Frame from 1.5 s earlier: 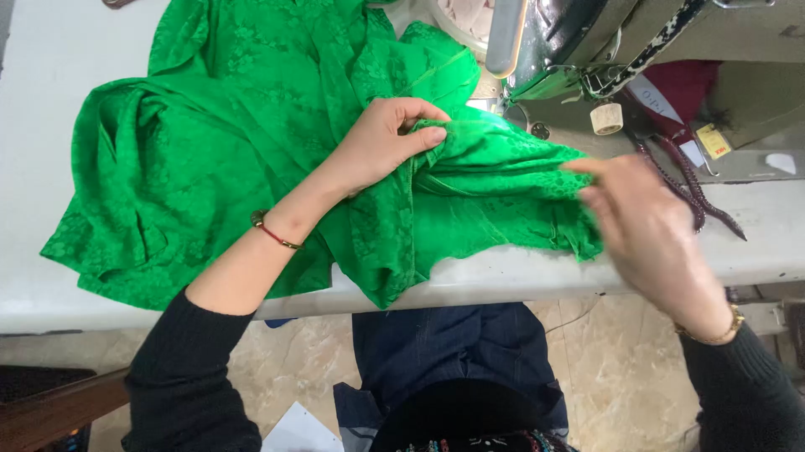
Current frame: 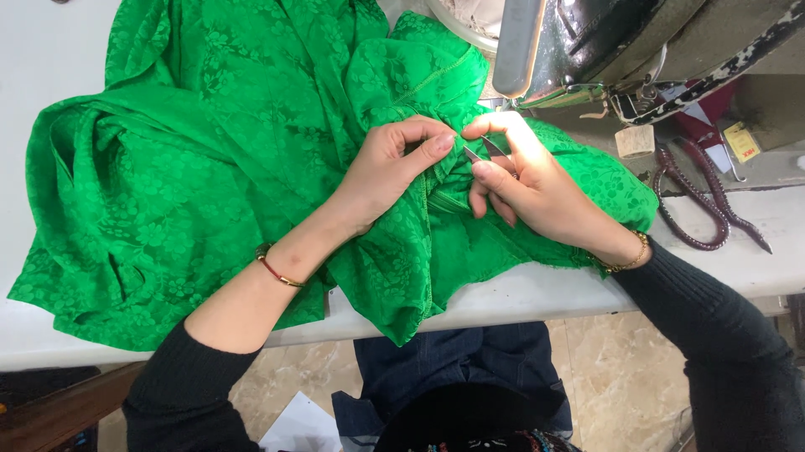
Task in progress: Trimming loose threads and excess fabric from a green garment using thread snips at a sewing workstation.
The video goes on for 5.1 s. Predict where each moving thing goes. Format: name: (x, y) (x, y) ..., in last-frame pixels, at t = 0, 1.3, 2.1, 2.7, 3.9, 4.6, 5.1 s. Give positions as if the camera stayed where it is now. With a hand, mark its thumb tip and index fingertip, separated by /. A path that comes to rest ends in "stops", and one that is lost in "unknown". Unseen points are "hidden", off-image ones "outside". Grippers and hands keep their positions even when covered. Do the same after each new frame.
small metal thread snips: (493, 163) (502, 158) (493, 158) (490, 161) (525, 154) (497, 175) (499, 182)
left hand: (450, 138)/(458, 149) (448, 139)/(452, 155) (448, 141)/(460, 153) (450, 146)/(457, 162) (449, 147)/(459, 163) (456, 153)/(466, 146) (457, 155)/(465, 149)
right hand: (480, 166)/(468, 135) (506, 152)/(499, 136) (473, 172)/(481, 148) (471, 174)/(476, 153) (486, 149)/(501, 162) (485, 179)/(469, 142) (483, 178)/(470, 142)

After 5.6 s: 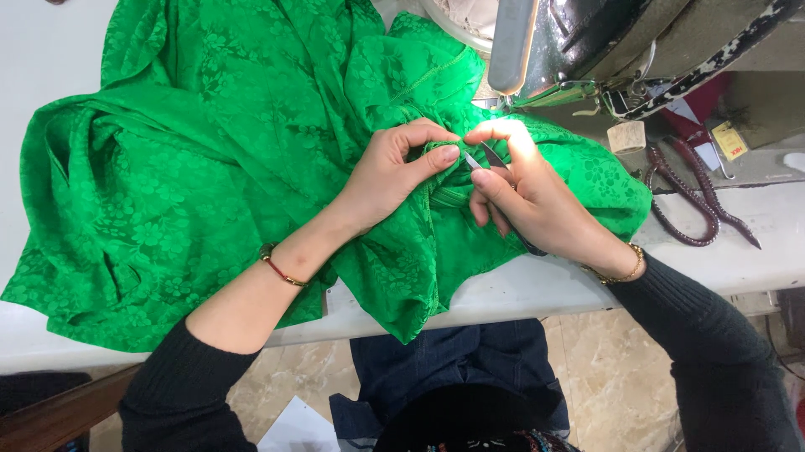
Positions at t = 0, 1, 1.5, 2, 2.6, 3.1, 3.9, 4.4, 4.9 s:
small metal thread snips: (496, 177) (500, 161) (515, 150) (519, 150) (523, 175) (517, 173) (507, 169) (489, 166) (488, 162)
left hand: (456, 152)/(463, 148) (450, 140)/(463, 143) (456, 162)/(459, 154) (450, 150)/(455, 139) (451, 144)/(449, 160) (460, 161)/(428, 189) (442, 141)/(462, 142) (454, 147)/(447, 122) (458, 152)/(451, 127)
right hand: (480, 174)/(469, 139) (486, 164)/(477, 126) (484, 147)/(490, 175) (483, 151)/(475, 126) (498, 150)/(495, 160) (503, 158)/(492, 177) (486, 157)/(483, 156) (481, 168)/(467, 130) (478, 164)/(466, 132)

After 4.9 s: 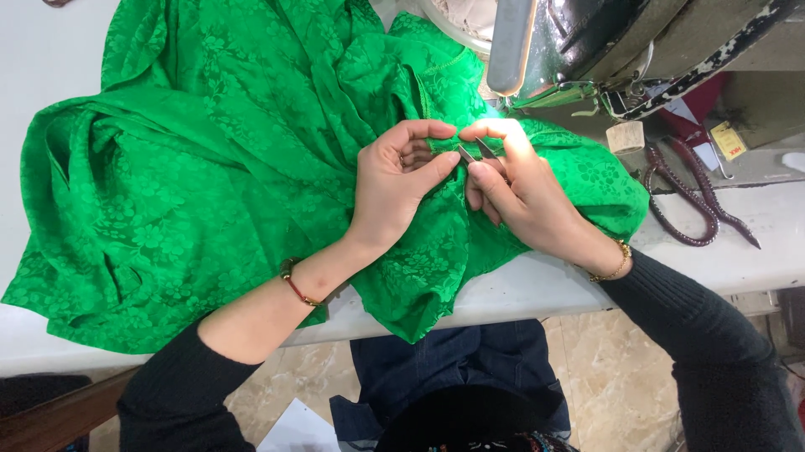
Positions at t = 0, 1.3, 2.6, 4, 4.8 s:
left hand: (457, 153)/(450, 129) (460, 154)/(472, 132) (463, 164)/(459, 135) (431, 156)/(444, 134) (448, 152)/(446, 128)
right hand: (477, 166)/(465, 134) (486, 158)/(467, 145) (468, 169)/(486, 155) (496, 147)/(483, 186) (482, 168)/(466, 138)

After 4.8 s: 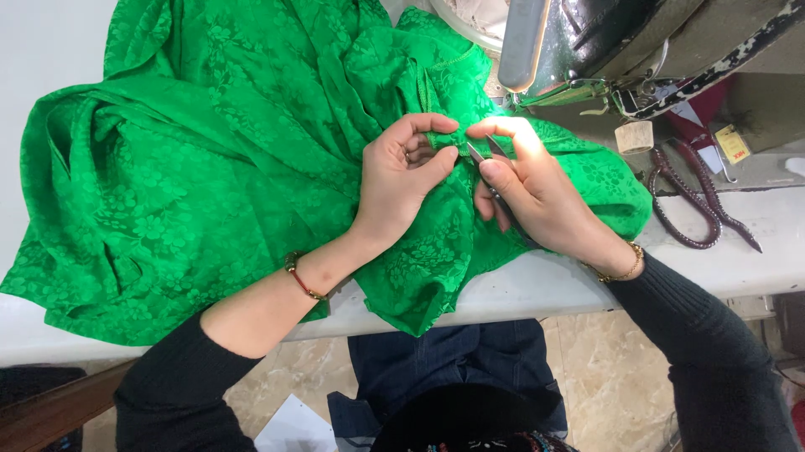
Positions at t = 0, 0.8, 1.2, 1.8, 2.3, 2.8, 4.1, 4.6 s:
small metal thread snips: (494, 172) (510, 156) (518, 154) (523, 137) (496, 167) (494, 166) (514, 147) (526, 148)
left hand: (454, 148)/(453, 124) (470, 162)/(462, 120) (476, 167)/(465, 129) (463, 148)/(470, 150) (456, 140)/(464, 144) (456, 140)/(467, 139) (467, 149)/(469, 158) (462, 145)/(464, 158)
right hand: (488, 165)/(473, 135) (477, 163)/(479, 134) (490, 150)/(492, 165) (498, 136)/(497, 135) (490, 163)/(479, 135) (487, 165)/(476, 133) (482, 149)/(485, 155) (508, 143)/(490, 144)

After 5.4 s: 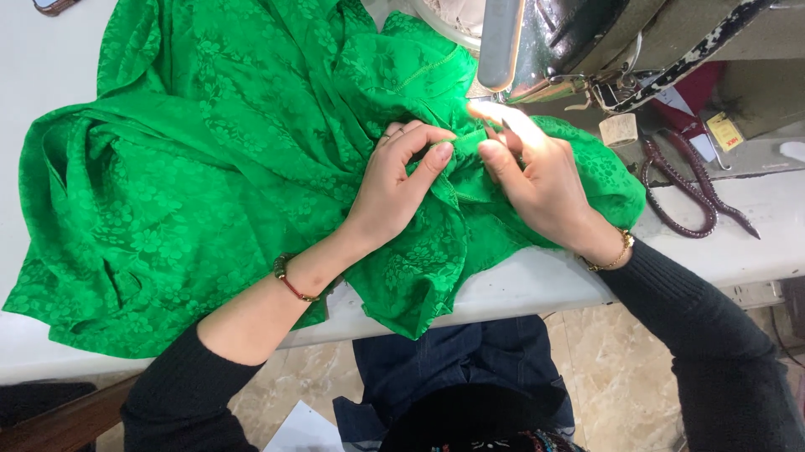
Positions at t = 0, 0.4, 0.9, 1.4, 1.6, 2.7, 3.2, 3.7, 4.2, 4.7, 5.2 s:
small metal thread snips: (503, 138) (517, 166) (513, 174) (514, 170) (519, 163) (505, 184) (528, 157) (508, 180) (524, 160) (528, 168) hidden
left hand: (448, 146)/(456, 148) (458, 155)/(449, 158) (452, 148)/(441, 181) (453, 149)/(443, 188) (455, 149)/(444, 187) (455, 147)/(441, 188) (464, 150)/(441, 184) (465, 156)/(446, 189) (457, 151)/(443, 191) (458, 147)/(453, 141) (440, 147)/(455, 132)
right hand: (484, 144)/(475, 118) (480, 159)/(486, 157) (475, 161)/(471, 155) (484, 156)/(484, 158) (487, 153)/(488, 151) (480, 157)/(473, 164) (503, 145)/(507, 153) (481, 156)/(476, 161) (497, 152)/(499, 155) (491, 159)/(488, 146) (563, 166)/(558, 136)

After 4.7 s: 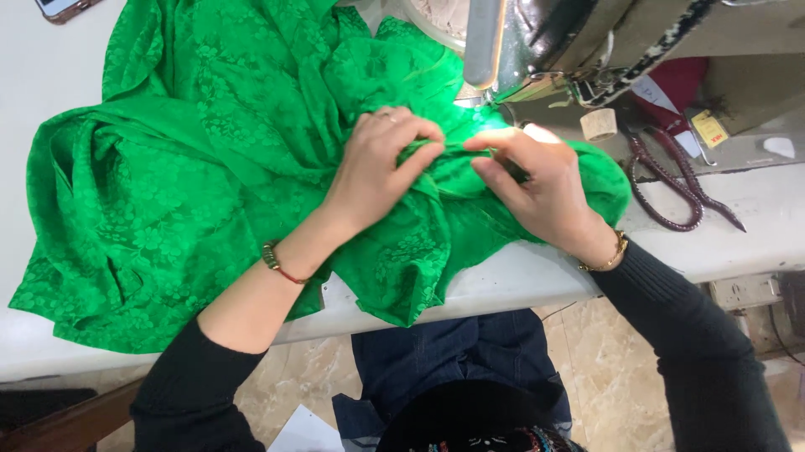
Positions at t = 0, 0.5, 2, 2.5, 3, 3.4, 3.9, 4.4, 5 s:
green floral garment: (289, 163) (288, 174) (282, 178) (279, 172) (274, 174) stops
small metal thread snips: (509, 164) hidden (586, 165) (582, 155) (514, 194) (500, 179) stops
left hand: (442, 146)/(438, 140) (427, 147)/(440, 132) (498, 166)/(502, 129) (463, 150)/(459, 142) (468, 153)/(471, 154) (470, 161)/(472, 154) stops
right hand: (474, 157)/(470, 145) (545, 163)/(540, 135) (538, 168)/(589, 183) (546, 156)/(548, 144) (509, 204)/(489, 166) (489, 188)/(476, 147) stops

